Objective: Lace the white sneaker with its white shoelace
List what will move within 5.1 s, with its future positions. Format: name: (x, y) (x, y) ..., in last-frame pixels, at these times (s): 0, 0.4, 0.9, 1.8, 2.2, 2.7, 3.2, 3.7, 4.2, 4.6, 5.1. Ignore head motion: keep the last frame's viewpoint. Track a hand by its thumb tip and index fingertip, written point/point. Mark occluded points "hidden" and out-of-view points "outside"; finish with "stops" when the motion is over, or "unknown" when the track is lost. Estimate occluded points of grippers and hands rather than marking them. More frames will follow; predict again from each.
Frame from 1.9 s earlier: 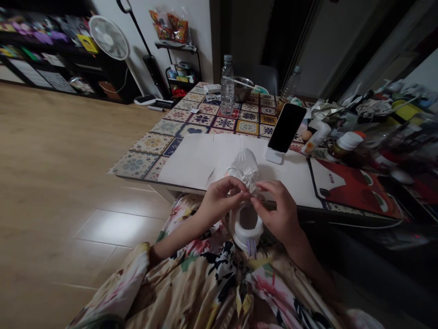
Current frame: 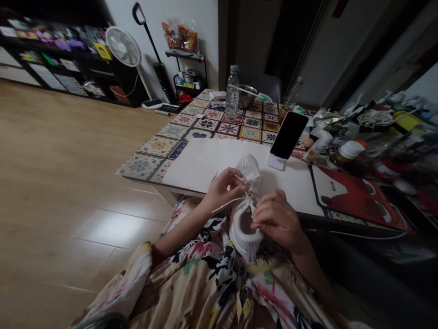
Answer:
white shoelace: (248, 198) (248, 203) (242, 202) (240, 197) (239, 211) (247, 210) (248, 208) (245, 206) (243, 201) (240, 204) (240, 204)
white sneaker: (246, 207) (245, 209) (240, 200) (239, 200) (238, 201) (237, 197) stops
left hand: (250, 188)/(241, 180) (243, 217)/(248, 207) (239, 219)/(241, 210) (244, 219)/(238, 216) (215, 223)/(213, 222) (236, 229)/(237, 221) (254, 229)/(250, 228) (249, 217)/(247, 221) (205, 174)/(205, 180) (224, 198)/(222, 202) (219, 210)/(214, 213)
right hand: (252, 226)/(255, 225) (254, 212)/(255, 217) (243, 215)/(245, 219) (248, 214)/(241, 216) (264, 230)/(261, 233) (270, 212)/(265, 209) (260, 212)/(259, 218) (252, 218)/(248, 220) (301, 197)/(292, 206) (263, 206)/(267, 217) (260, 213)/(260, 218)

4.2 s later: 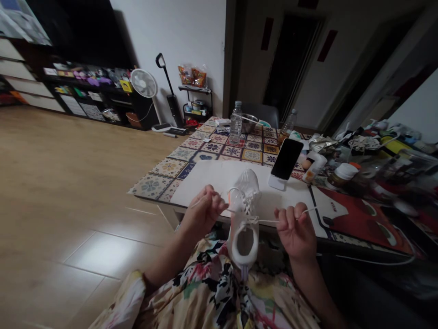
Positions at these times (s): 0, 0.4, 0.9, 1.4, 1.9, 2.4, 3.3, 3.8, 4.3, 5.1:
left hand: (216, 193)/(214, 198) (231, 216)/(228, 221) (226, 228)/(220, 232) (248, 228)/(244, 232) (253, 225)/(247, 224) (250, 224)/(248, 223) (251, 222)/(247, 224) (239, 204)/(241, 210) (247, 236)/(244, 224) (240, 243)/(240, 247)
right hand: (302, 215)/(294, 224) (267, 224)/(272, 236) (265, 231)/(265, 237) (254, 222)/(249, 225) (250, 226)/(251, 226) (252, 224)/(248, 221) (253, 229)/(243, 229) (247, 241)/(247, 248) (257, 235)/(254, 242) (256, 229)/(250, 231)

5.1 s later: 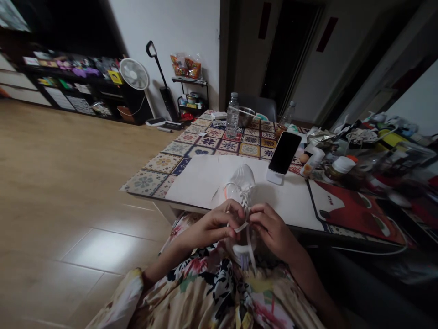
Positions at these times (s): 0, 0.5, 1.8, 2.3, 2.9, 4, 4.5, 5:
white shoelace: (245, 222) (244, 211) (248, 219) (245, 206) (242, 214) stops
left hand: (236, 240)/(236, 243) (215, 240)/(216, 254) (251, 228)/(247, 232) (220, 192)/(215, 196) (231, 212)/(226, 221) (248, 226)/(245, 217) (249, 225)/(244, 224) (249, 220)/(246, 218)
right hand: (252, 225)/(246, 227) (308, 219)/(300, 226) (254, 232)/(251, 231) (299, 210)/(293, 216) (257, 215)/(260, 222) (249, 221)/(246, 221) (250, 215)/(249, 216) (250, 218)/(248, 219)

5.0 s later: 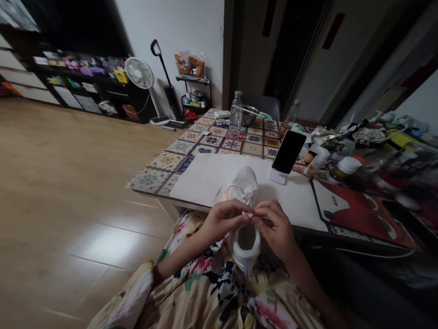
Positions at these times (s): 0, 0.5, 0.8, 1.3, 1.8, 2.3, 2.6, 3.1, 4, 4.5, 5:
white shoelace: (248, 213) (248, 213) (248, 214) (246, 211) (253, 221) (249, 223) (251, 220) (251, 219) (252, 220) (250, 216) (256, 228)
left hand: (252, 219)/(250, 217) (252, 217)/(246, 220) (248, 211)/(243, 216) (243, 203)/(238, 206) (246, 229)/(245, 219) (250, 226)/(245, 224) (251, 225)/(248, 224) (248, 224)/(245, 227) (221, 224)/(217, 225) (235, 255)/(236, 254) (261, 243)/(254, 241)
right hand: (254, 217)/(251, 218) (253, 220)/(246, 216) (253, 226)/(247, 228) (250, 231)/(246, 235) (287, 282)/(280, 276) (255, 227)/(248, 225) (253, 224)/(247, 223) (249, 221)/(253, 226) (282, 236)/(278, 239) (305, 230)/(303, 234) (263, 238)/(259, 241)

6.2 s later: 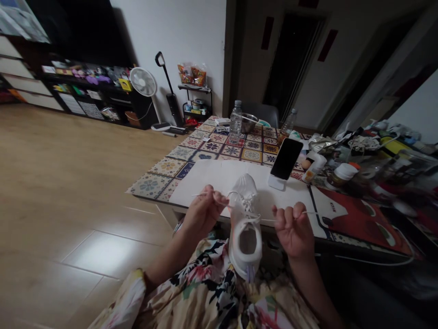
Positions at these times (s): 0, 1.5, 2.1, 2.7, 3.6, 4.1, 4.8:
white shoelace: (249, 218) (249, 219) (251, 219) (249, 216) (246, 219) (247, 218) (246, 233)
left hand: (216, 193)/(213, 197) (244, 225)/(242, 230) (253, 224)/(246, 223) (251, 223)/(245, 222) (245, 215)/(240, 213) (242, 209)/(239, 198) (249, 232)/(246, 229)
right hand: (300, 216)/(292, 224) (262, 222)/(259, 227) (251, 225)/(252, 225) (253, 223)/(248, 219) (249, 234)/(244, 239) (246, 243)/(247, 236) (279, 243)/(264, 248)

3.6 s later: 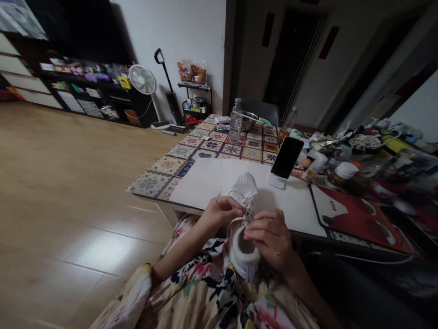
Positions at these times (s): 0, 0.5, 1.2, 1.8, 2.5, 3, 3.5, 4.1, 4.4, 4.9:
white shoelace: (246, 218) (247, 216) (246, 232) (249, 229) (252, 230) (251, 225) (252, 225) (248, 215) stops
left hand: (246, 214)/(240, 212) (242, 208)/(239, 197) (249, 230)/(246, 228) (215, 239)/(212, 245) (260, 242)/(252, 242) (254, 239)/(255, 238) (255, 235)/(253, 236) (214, 196)/(211, 201) (233, 215)/(229, 225) (231, 220)/(228, 225)
right hand: (250, 233)/(244, 238) (246, 242)/(247, 235) (280, 242)/(264, 247) (293, 251)/(283, 257) (257, 245)/(251, 244) (258, 238)/(255, 231) (258, 240)/(251, 237) (297, 214)/(290, 229) (261, 221)/(265, 233) (274, 228)/(271, 233)

